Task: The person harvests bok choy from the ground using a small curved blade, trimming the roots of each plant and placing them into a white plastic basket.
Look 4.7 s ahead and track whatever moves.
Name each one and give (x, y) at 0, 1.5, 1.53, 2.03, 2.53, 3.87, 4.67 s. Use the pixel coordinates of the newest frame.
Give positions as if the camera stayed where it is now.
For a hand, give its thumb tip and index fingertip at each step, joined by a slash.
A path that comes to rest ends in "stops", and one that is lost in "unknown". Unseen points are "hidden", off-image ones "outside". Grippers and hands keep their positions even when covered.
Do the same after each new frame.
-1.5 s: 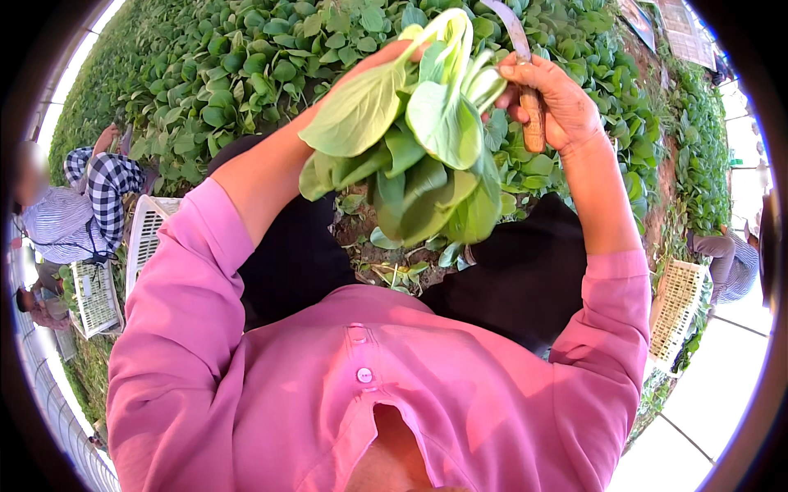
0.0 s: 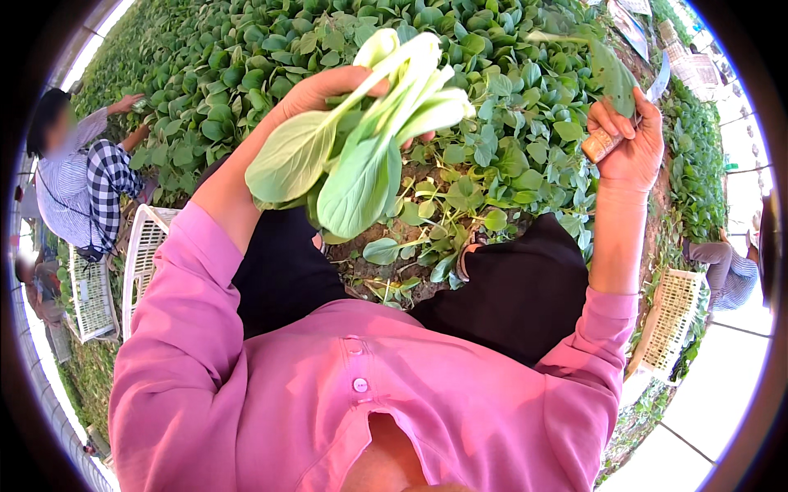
small curved knife with wooden handle: (630, 113) hidden hidden (519, 60) (457, 88) (433, 58) (332, 146)
bunch of bok choy: (363, 135) (330, 106) (315, 103) (155, 410) (204, 395) (183, 367) hidden
left hand: (383, 78)/(424, 79) (289, 138)/(290, 94) (269, 133)/(276, 92) (150, 400)/(147, 403) (221, 369)/(222, 373) (165, 375)/(166, 373) (156, 182)/(180, 148)
right hand: (630, 92)/(625, 96) (452, 8)/(429, 19) (448, 4)/(420, 11) (509, 53)/(497, 59) (469, 64)/(460, 77) (413, 54)/(408, 65) (313, 172)/(300, 148)

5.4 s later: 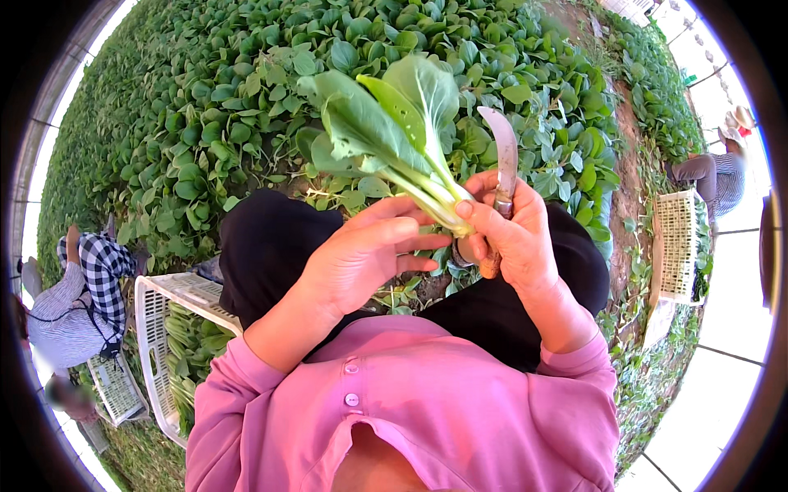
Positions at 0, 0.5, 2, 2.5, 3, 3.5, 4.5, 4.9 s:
small curved knife with wooden handle: (504, 191) (508, 215) (543, 202) (500, 211) (535, 243) (611, 251) (615, 305) (615, 315)
bok choy bunch with holed leaves: (394, 141) (423, 158) (376, 169) (408, 184) (505, 273) (560, 269) (630, 370) (616, 254)
left hand: (408, 219)/(432, 203) (460, 226)/(468, 194) (423, 187)/(431, 167) (461, 225)/(456, 185) (521, 264)/(531, 207) (588, 284)/(577, 268) (625, 406)/(624, 402) (608, 275)/(613, 271)
right hand: (463, 203)/(468, 192) (470, 244)/(485, 222) (529, 185)/(531, 183) (482, 212)/(473, 200) (524, 279)/(527, 259) (604, 263)/(616, 253) (670, 293)/(672, 294) (632, 312)/(623, 302)

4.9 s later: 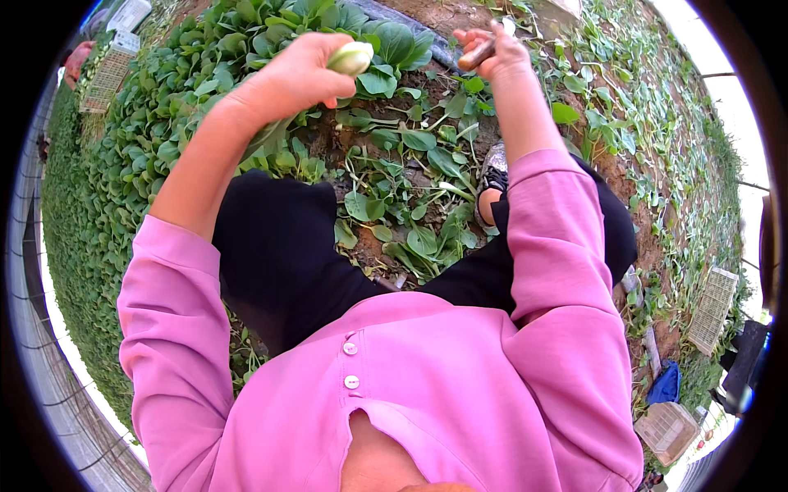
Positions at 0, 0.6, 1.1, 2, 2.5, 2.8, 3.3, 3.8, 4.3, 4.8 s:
small curved knife with wooden handle: (485, 49) (454, 97) (398, 118) (399, 120) (412, 134) (408, 143) (369, 112) (390, 114) (415, 109) (386, 118)
bok choy bunch with holed leaves: (326, 71) (401, 96) (350, 101) (342, 103) (348, 118) (357, 151) (313, 152) (335, 180) (352, 128) (335, 116)
leafy bok choy plant: hidden (368, 51) (368, 51) (355, 57) (344, 51) (357, 72) (303, 144) (309, 133) hidden hidden
left hand: (352, 89)/(362, 71) (385, 99)/(389, 97) (342, 104)/(345, 97) (337, 110)/(347, 101) (342, 123)/(344, 114) (355, 145)/(366, 131) (328, 135)/(344, 135) (343, 151)/(351, 146) (374, 119)/(376, 105) (333, 117)/(341, 98)
right hand: (490, 25)/(471, 33) (456, 84)/(441, 88) (394, 102)/(387, 114) (391, 102)/(388, 115) (404, 123)/(400, 138) (418, 115)/(401, 116) (370, 128)/(356, 126) (377, 109)/(375, 116) (405, 100)/(404, 111) (380, 104)/(375, 116)

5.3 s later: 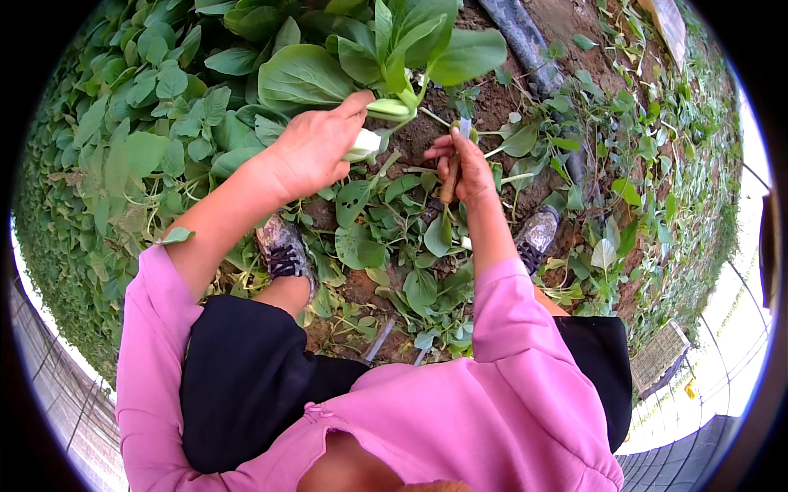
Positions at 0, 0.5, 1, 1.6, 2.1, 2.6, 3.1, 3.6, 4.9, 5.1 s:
small curved knife with wooden handle: (457, 157) (436, 227) (422, 211) (400, 187) (387, 174) (546, 166) (426, 102) (451, 109) (299, 106) (299, 105)
bok choy bunch with holed leaves: (351, 145) (354, 233) (325, 241) (296, 297) (320, 268) (318, 241) (308, 234) (299, 256) (238, 210) (237, 208)
leafy bok choy plant: (382, 68) (405, 143) (428, 115) (298, 213) (315, 243) hidden hidden hidden hidden hidden
left hand: (339, 161)/(358, 117) (340, 233)/(362, 201) (344, 223)/(342, 190) (338, 220)/(361, 201) (359, 240)/(377, 221) (323, 199)/(373, 178) (326, 194)/(358, 169) (349, 238)/(362, 213) (247, 194)/(242, 146) (247, 193)/(244, 145)
right hand: (456, 129)/(439, 142) (452, 189)/(415, 181) (491, 173)/(453, 158) (370, 204)/(374, 188) (375, 196)/(380, 185) (562, 146)/(540, 148) (404, 94)/(405, 102) (423, 121)/(425, 117) (300, 109)/(311, 113) (305, 118)/(310, 131)

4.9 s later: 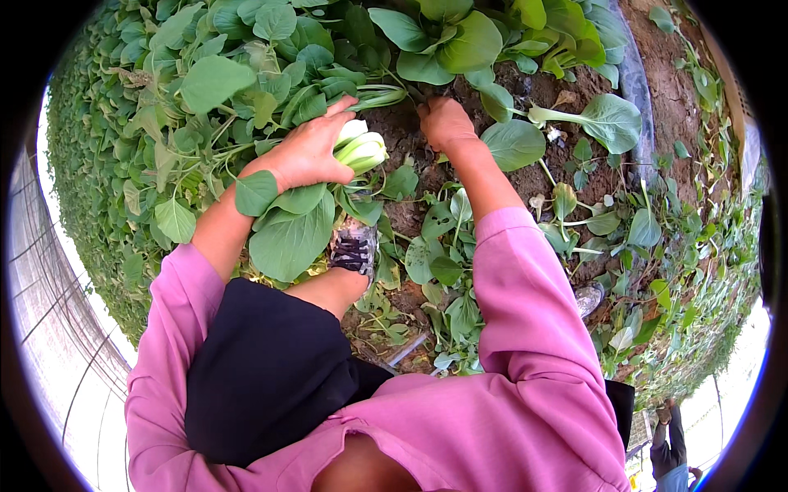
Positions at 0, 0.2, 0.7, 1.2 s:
small curved knife with wooden handle: (419, 98) (418, 97) (494, 149) (515, 197)
bok choy bunch with holed leaves: (326, 184) (327, 182) (362, 233) (389, 254)
small bok choy plant: (363, 93) (363, 93) (429, 144) (445, 282)
left hand: (345, 172)/(352, 117) (346, 172)/(355, 117) (378, 232)/(414, 160) (408, 270)/(464, 187)
right hand: (420, 103)/(427, 110) (420, 113)/(419, 127) (482, 140)/(480, 135) (491, 198)/(497, 196)

